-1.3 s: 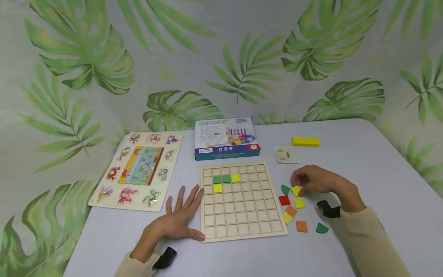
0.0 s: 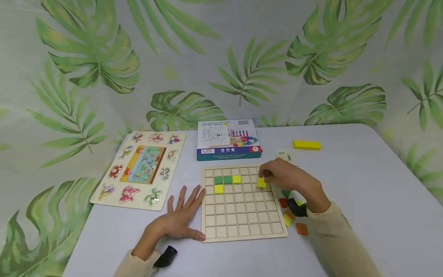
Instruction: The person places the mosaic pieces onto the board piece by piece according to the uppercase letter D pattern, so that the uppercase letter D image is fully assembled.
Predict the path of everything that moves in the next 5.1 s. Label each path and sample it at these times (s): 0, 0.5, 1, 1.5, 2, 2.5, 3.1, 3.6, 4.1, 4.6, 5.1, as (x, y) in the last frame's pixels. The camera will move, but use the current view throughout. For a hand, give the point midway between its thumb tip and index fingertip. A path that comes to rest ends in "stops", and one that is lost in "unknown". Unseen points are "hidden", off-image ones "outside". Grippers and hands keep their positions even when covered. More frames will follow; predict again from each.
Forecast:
yellow square tile: (261, 182) (231, 181) (223, 192) (221, 196) (220, 198) (220, 198) (220, 196) stops
right hand: (264, 180) (236, 178) (227, 189) (226, 192) (225, 197) (223, 198) (224, 196) (226, 194) (245, 195) (271, 194) (290, 197)

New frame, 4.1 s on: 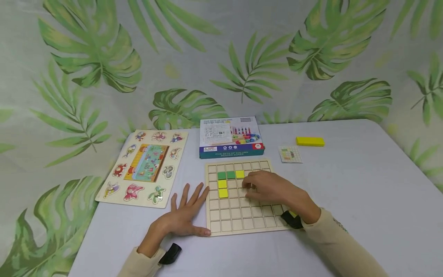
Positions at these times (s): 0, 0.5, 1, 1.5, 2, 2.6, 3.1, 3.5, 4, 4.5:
yellow square tile: (304, 203) (304, 203) (304, 203) (303, 202) (301, 199) (301, 199) (300, 198) (293, 191) (276, 192) (255, 190)
right hand: (247, 193) (274, 192) (293, 194) (302, 201) (302, 200) (302, 200) (301, 198) (294, 190) (277, 188) (257, 186)

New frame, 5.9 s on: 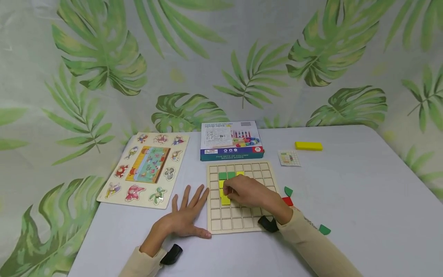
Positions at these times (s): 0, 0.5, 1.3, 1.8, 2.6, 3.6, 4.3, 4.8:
right hand: (229, 196) (229, 201) (229, 201) (230, 198) (254, 199) (286, 203) (295, 206) (297, 210)

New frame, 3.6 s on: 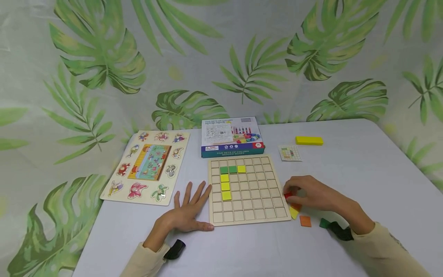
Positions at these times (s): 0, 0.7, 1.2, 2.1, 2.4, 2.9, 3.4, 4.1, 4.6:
orange square tile: (296, 207) (296, 207) (296, 206) (285, 196) (272, 195) (254, 196) (241, 201) (230, 204) (229, 205)
right hand: (287, 198) (296, 201) (298, 204) (288, 199) (275, 195) (257, 196) (244, 202) (233, 203) (232, 205)

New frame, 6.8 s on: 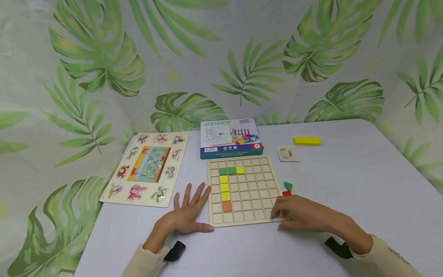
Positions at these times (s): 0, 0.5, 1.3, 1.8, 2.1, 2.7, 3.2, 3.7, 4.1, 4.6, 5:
orange square tile: hidden (304, 219) (305, 219) (298, 208) (284, 206) (260, 202) (244, 201) (238, 205) stops
right hand: (277, 224) (299, 220) (305, 219) (299, 208) (285, 203) (261, 200) (245, 201) (239, 201) (238, 205) (238, 206) (247, 202)

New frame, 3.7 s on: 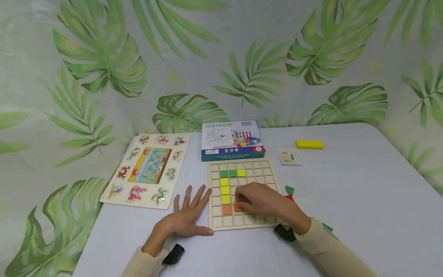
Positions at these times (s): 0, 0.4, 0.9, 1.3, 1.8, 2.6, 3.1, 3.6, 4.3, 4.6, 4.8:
yellow quarter-circle tile: (293, 219) (293, 219) (293, 219) (293, 219) (293, 219) (295, 217) (301, 220) (301, 217) (276, 194) (265, 197) (258, 197)
right hand: (240, 204) (238, 208) (239, 209) (248, 206) (271, 207) (294, 219) (298, 223) (299, 220) (274, 193) (263, 193) (259, 193)

